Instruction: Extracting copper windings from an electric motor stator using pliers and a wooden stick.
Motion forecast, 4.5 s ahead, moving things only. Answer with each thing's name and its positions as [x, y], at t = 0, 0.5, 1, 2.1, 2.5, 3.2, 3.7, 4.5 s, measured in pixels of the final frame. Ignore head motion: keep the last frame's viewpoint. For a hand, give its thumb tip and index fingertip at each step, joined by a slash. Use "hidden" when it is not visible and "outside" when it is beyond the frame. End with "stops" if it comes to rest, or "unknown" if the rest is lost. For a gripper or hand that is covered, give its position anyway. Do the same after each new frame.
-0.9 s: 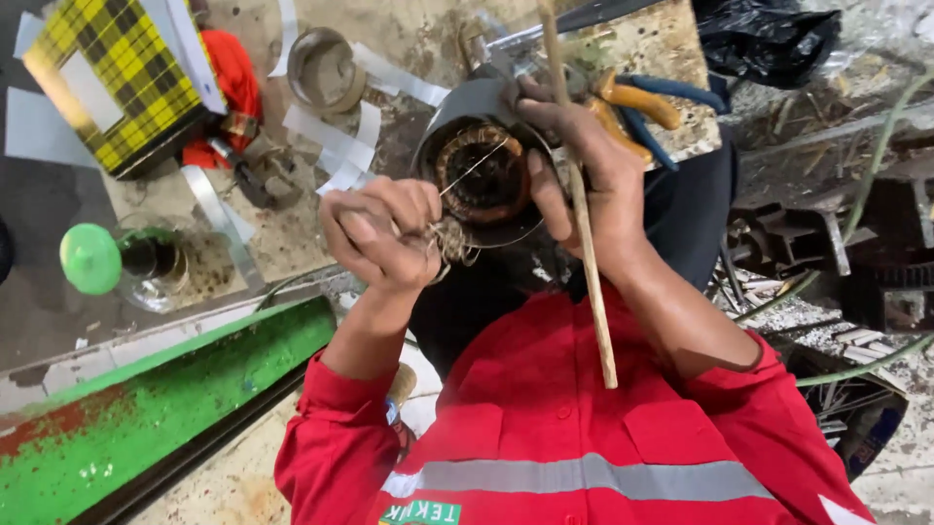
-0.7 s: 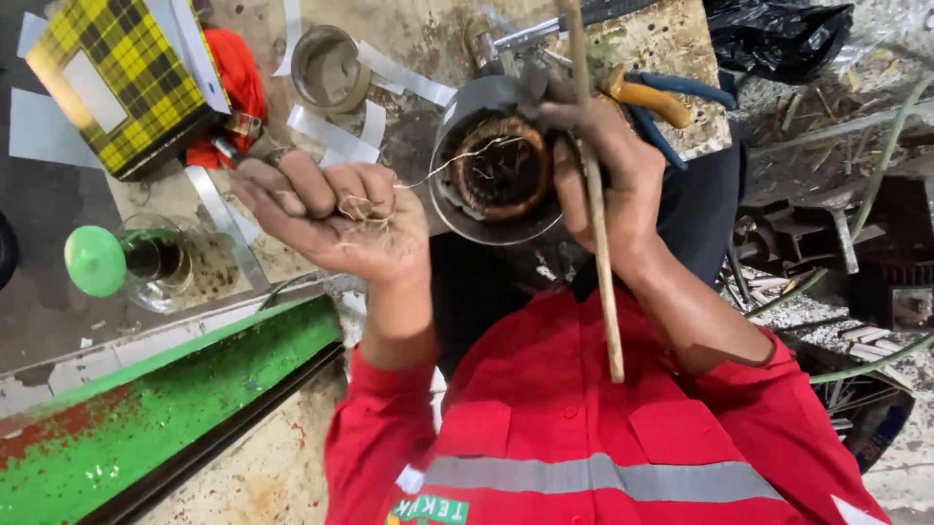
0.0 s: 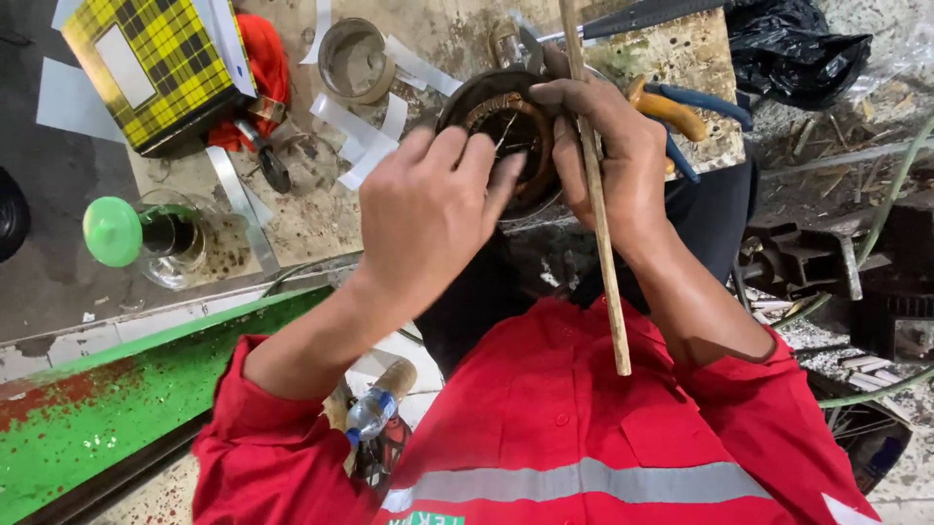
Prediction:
gray motor stator with copper windings: [501, 141] [499, 133] [488, 145] [540, 156] [545, 152] [549, 169] stops
long wooden stick: [595, 187] [587, 171] [599, 192] [688, 260] [733, 308] [761, 279] [765, 321] [754, 289]
tangled binding string: [501, 141] [498, 158] [495, 176] [529, 186] [529, 182] [538, 212] [540, 213] [538, 205]
left hand: [512, 150]/[474, 157] [526, 166]/[487, 181] [509, 196]/[476, 223] [552, 229]/[517, 264] [529, 202]/[505, 251] [541, 239]/[517, 275] [543, 241]/[518, 278] [539, 232]/[516, 276]
right hand: [556, 117]/[541, 90] [550, 116]/[536, 107] [561, 151]/[536, 127] [648, 246]/[620, 206] [658, 269]/[644, 239] [675, 245]/[645, 226] [652, 250]/[634, 236] [665, 245]/[638, 240]

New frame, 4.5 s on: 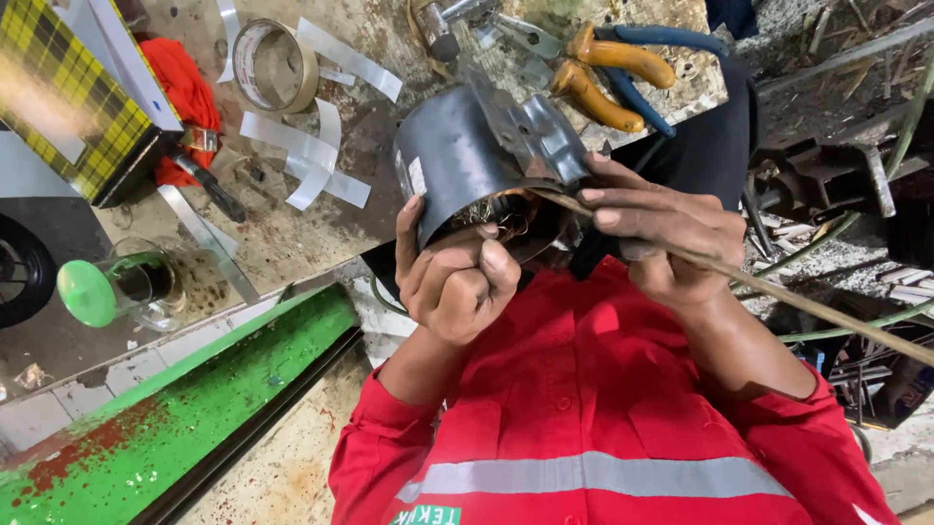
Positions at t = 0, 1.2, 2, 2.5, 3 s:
long wooden stick: [737, 274] [739, 308] [741, 323] [743, 274] [743, 281]
left hand: [484, 249]/[473, 293] [484, 248]/[474, 291] [480, 241]/[471, 288] [476, 235]/[468, 286] [471, 234]/[464, 287]
right hand: [631, 235]/[602, 231] [617, 241]/[587, 226] [604, 259]/[595, 237] [635, 238]/[601, 227] [631, 240]/[600, 218]

